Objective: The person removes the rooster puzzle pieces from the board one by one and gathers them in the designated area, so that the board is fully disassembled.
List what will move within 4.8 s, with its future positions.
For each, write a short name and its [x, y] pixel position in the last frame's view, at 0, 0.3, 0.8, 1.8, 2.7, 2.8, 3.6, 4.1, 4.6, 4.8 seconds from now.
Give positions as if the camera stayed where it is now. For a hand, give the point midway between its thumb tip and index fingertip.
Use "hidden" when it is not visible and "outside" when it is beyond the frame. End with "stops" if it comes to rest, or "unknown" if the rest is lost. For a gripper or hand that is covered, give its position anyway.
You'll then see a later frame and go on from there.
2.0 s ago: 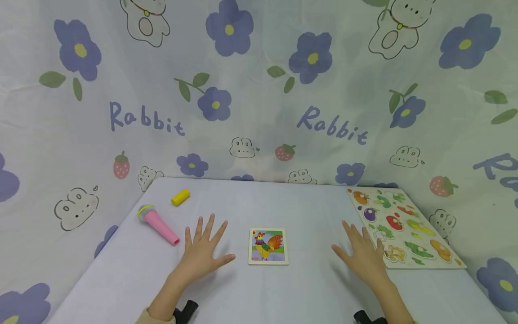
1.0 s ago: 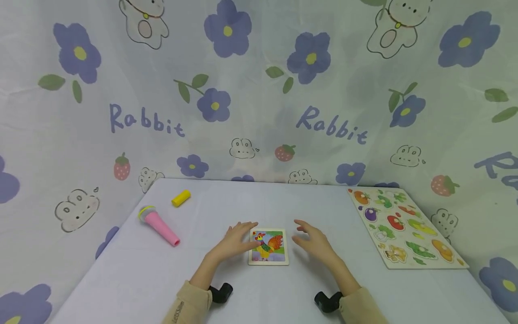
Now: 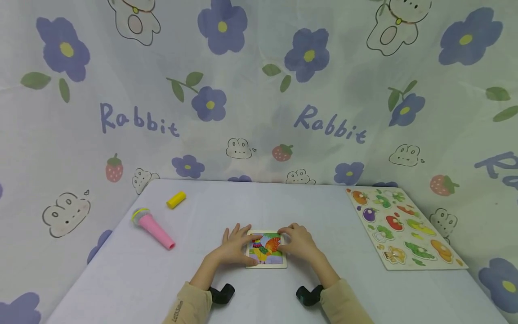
green and orange rooster tail puzzle piece: [275, 239] [275, 239] [275, 239] [275, 240] [275, 240] [275, 240] [275, 238] [274, 237] [278, 231] [282, 231]
right hand: [273, 244] [272, 244] [271, 243] [272, 243] [270, 242] [271, 242] [272, 243] [271, 237] [276, 232] [279, 231]

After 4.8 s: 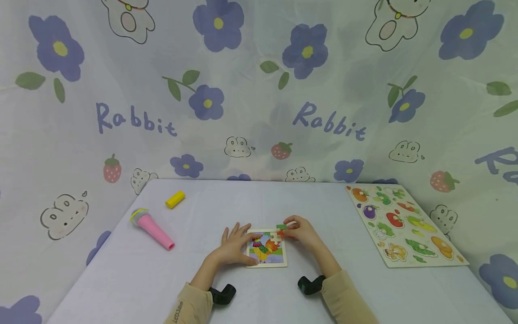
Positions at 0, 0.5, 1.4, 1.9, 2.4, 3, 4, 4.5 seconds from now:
green and orange rooster tail puzzle piece: [282, 229] [295, 229] [317, 230] [328, 230] [335, 230] [342, 232] stops
right hand: [278, 230] [293, 229] [317, 228] [328, 229] [337, 230] [344, 233] [349, 234] [335, 222]

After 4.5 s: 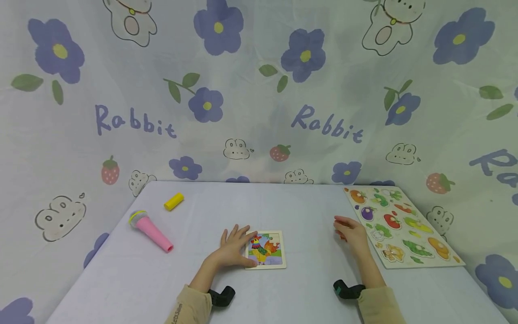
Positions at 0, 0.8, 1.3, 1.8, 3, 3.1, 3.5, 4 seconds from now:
right hand: [333, 223] [303, 223] [289, 225] [278, 228] [266, 243] stops

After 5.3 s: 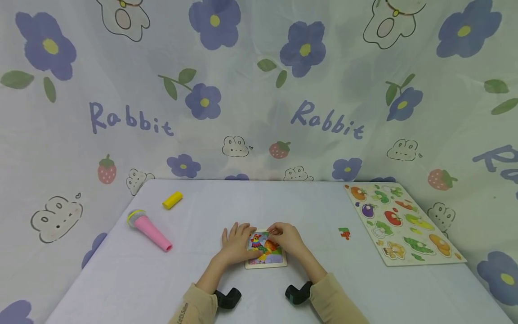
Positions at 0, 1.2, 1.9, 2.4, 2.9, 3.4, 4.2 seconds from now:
light blue puzzle piece with red spots: [264, 236] [264, 235] [264, 233] [268, 229] [275, 224] [291, 224] [308, 227]
right hand: [263, 238] [262, 237] [263, 236] [267, 232] [276, 225] [293, 225] [311, 227]

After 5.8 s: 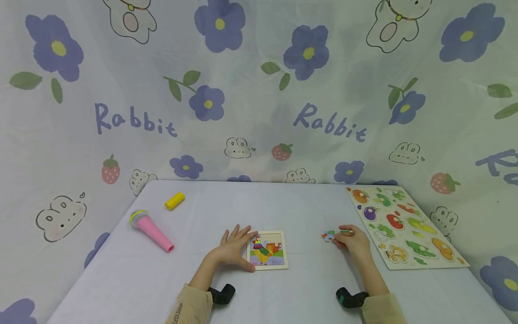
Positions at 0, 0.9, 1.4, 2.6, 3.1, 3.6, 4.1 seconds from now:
right hand: [335, 234] [339, 236] [338, 234] [308, 226] [292, 226] [274, 230] [260, 235]

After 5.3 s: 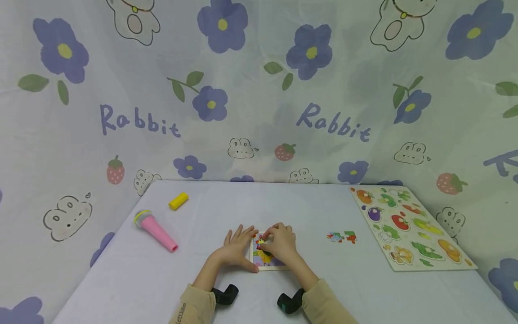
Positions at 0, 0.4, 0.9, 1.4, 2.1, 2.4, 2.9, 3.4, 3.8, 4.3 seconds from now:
rooster head puzzle piece: [259, 240] [260, 238] [263, 233] [284, 228] [300, 233] [306, 232] [315, 235] [319, 237] stops
right hand: [256, 246] [256, 241] [259, 232] [281, 229] [299, 232] [306, 233] [316, 235] [321, 235] stops

